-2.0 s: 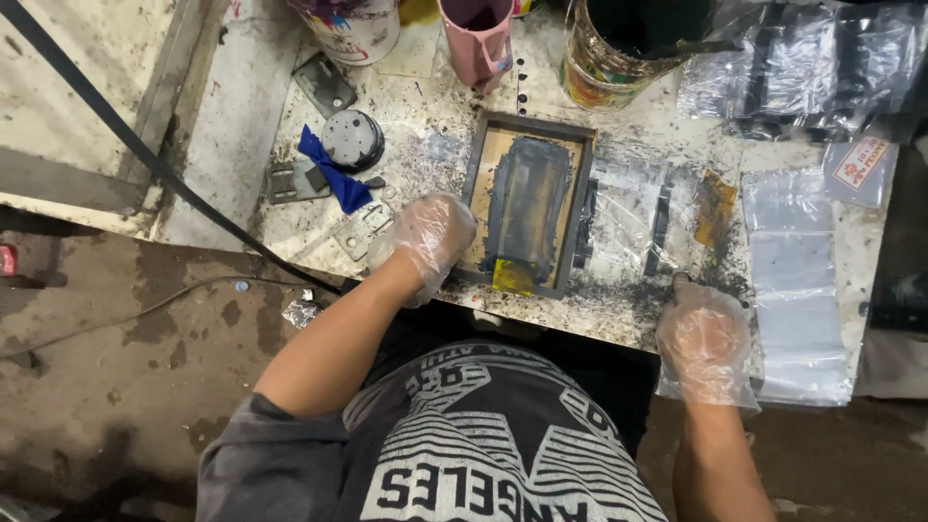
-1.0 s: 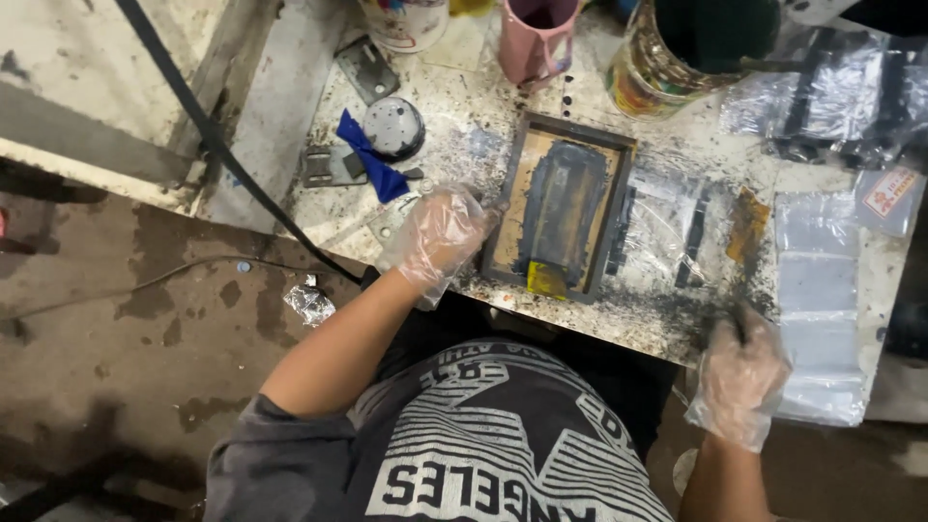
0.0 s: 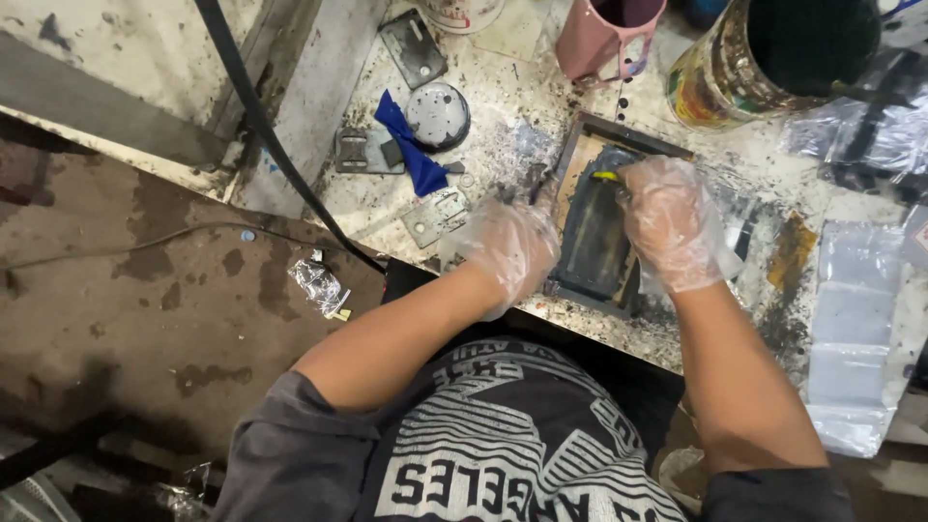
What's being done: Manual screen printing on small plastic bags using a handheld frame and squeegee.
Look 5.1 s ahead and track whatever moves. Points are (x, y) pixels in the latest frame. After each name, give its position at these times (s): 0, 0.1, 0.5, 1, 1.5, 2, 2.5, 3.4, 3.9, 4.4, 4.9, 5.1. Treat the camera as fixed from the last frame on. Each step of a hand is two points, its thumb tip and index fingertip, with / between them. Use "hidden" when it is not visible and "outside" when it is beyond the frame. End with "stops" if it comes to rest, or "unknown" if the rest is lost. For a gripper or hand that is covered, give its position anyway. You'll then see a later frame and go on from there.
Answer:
small yellow squeegee: (609, 178) (606, 185) (580, 271) (640, 176) (627, 158) (627, 170) (616, 178) (593, 231) (627, 159) (610, 202) (600, 203) (593, 230)
left hand: (522, 258)/(538, 222) (530, 255)/(543, 215) (526, 257)/(546, 207) (529, 255)/(547, 209) (519, 266)/(543, 202) (514, 271)/(540, 207) (524, 267)/(544, 210) (537, 255)/(533, 227) (529, 258)/(547, 212) (540, 249)/(539, 217) (533, 257)/(547, 217) (543, 241)/(538, 215)
right hand: (616, 197)/(621, 191) (611, 203)/(615, 198) (604, 290)/(599, 289) (648, 197)/(655, 182) (637, 165)/(642, 159) (642, 181)/(642, 169) (627, 198)/(628, 185) (617, 231)/(616, 254) (640, 163)/(640, 183) (632, 192)/(631, 208) (627, 194)/(625, 205) (621, 218)/(616, 226)

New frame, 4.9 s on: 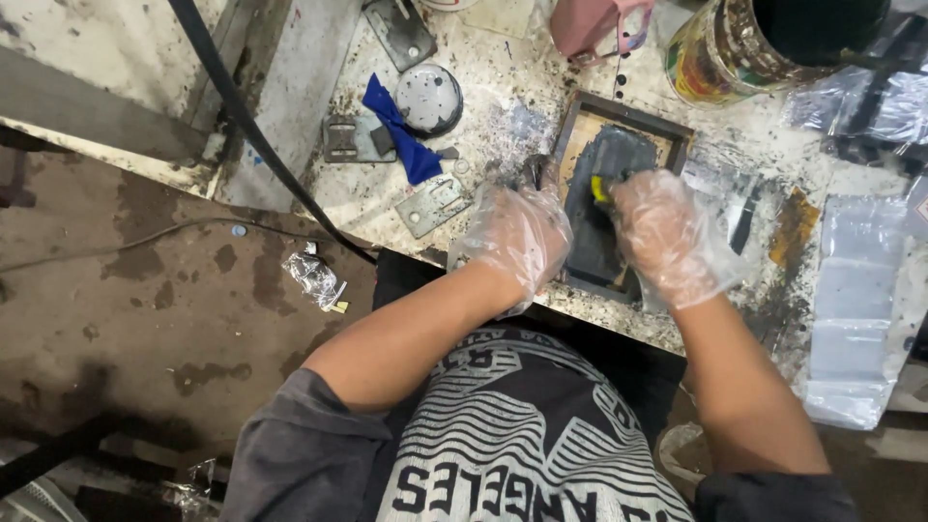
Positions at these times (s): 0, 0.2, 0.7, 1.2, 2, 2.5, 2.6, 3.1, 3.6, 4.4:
small yellow squeegee: (600, 190) (594, 218) (579, 258) (620, 152) (601, 176) (576, 267) (578, 267) (585, 260) (591, 240) (605, 182)
left hand: (532, 247)/(545, 205) (542, 231)/(537, 204) (536, 242)/(546, 194) (544, 236)/(545, 188) (530, 236)/(540, 204) (528, 245)/(540, 207) (528, 241)/(540, 202) (550, 217)/(533, 208) (536, 247)/(539, 208) (521, 249)/(526, 221)
right hand: (628, 180)/(626, 191) (622, 205)/(617, 213) (608, 262)/(601, 263) (649, 160)/(634, 158) (646, 182)/(622, 165) (656, 300)/(623, 266) (664, 296)/(629, 261) (671, 258)/(646, 246) (658, 257)/(634, 258) (651, 172)/(647, 188)

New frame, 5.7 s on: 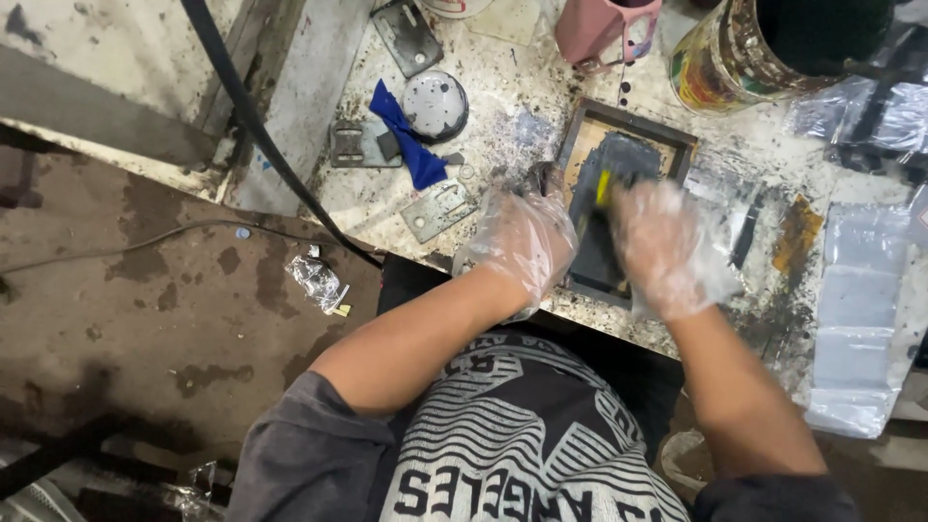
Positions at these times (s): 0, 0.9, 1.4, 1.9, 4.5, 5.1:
small yellow squeegee: (605, 188) (597, 226) (585, 276) (622, 147) (583, 278) (576, 273)
left hand: (542, 246)/(550, 202) (559, 228)/(546, 205) (551, 236)/(552, 198) (548, 240)/(539, 228) (529, 215)/(513, 226) (527, 195)/(530, 201)
right hand: (639, 211)/(641, 195) (631, 261)/(616, 257) (650, 301)/(623, 289) (633, 158)/(646, 164) (807, 361)/(788, 336) (790, 338)/(782, 339)

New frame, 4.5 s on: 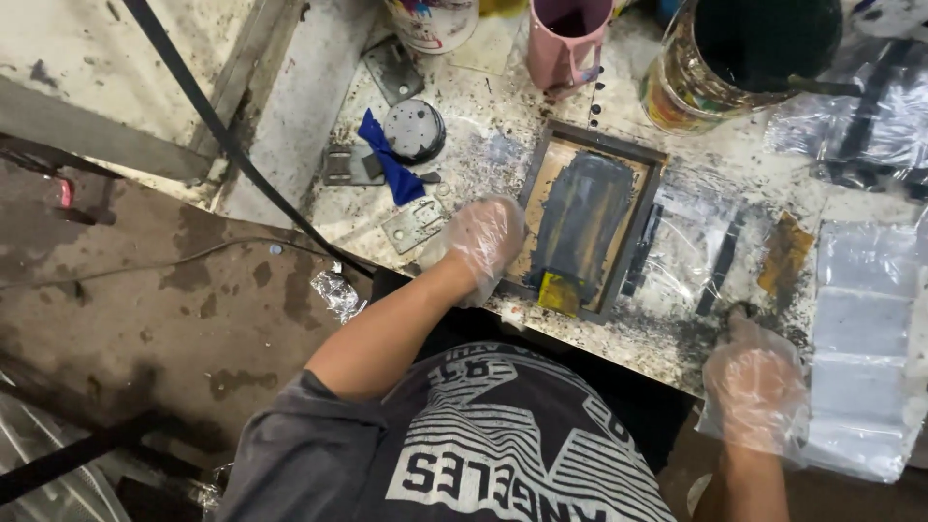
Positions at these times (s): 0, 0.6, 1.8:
wooden screen printing frame: (581, 220) (577, 216) (457, 163)
small yellow squeegee: (560, 293) (550, 287) (433, 236)
left hand: (507, 231)/(492, 241) (500, 211)/(503, 217) (391, 167)/(369, 183)
right hand: (771, 379)/(750, 352) (765, 357)/(754, 357) (744, 344)/(747, 321)

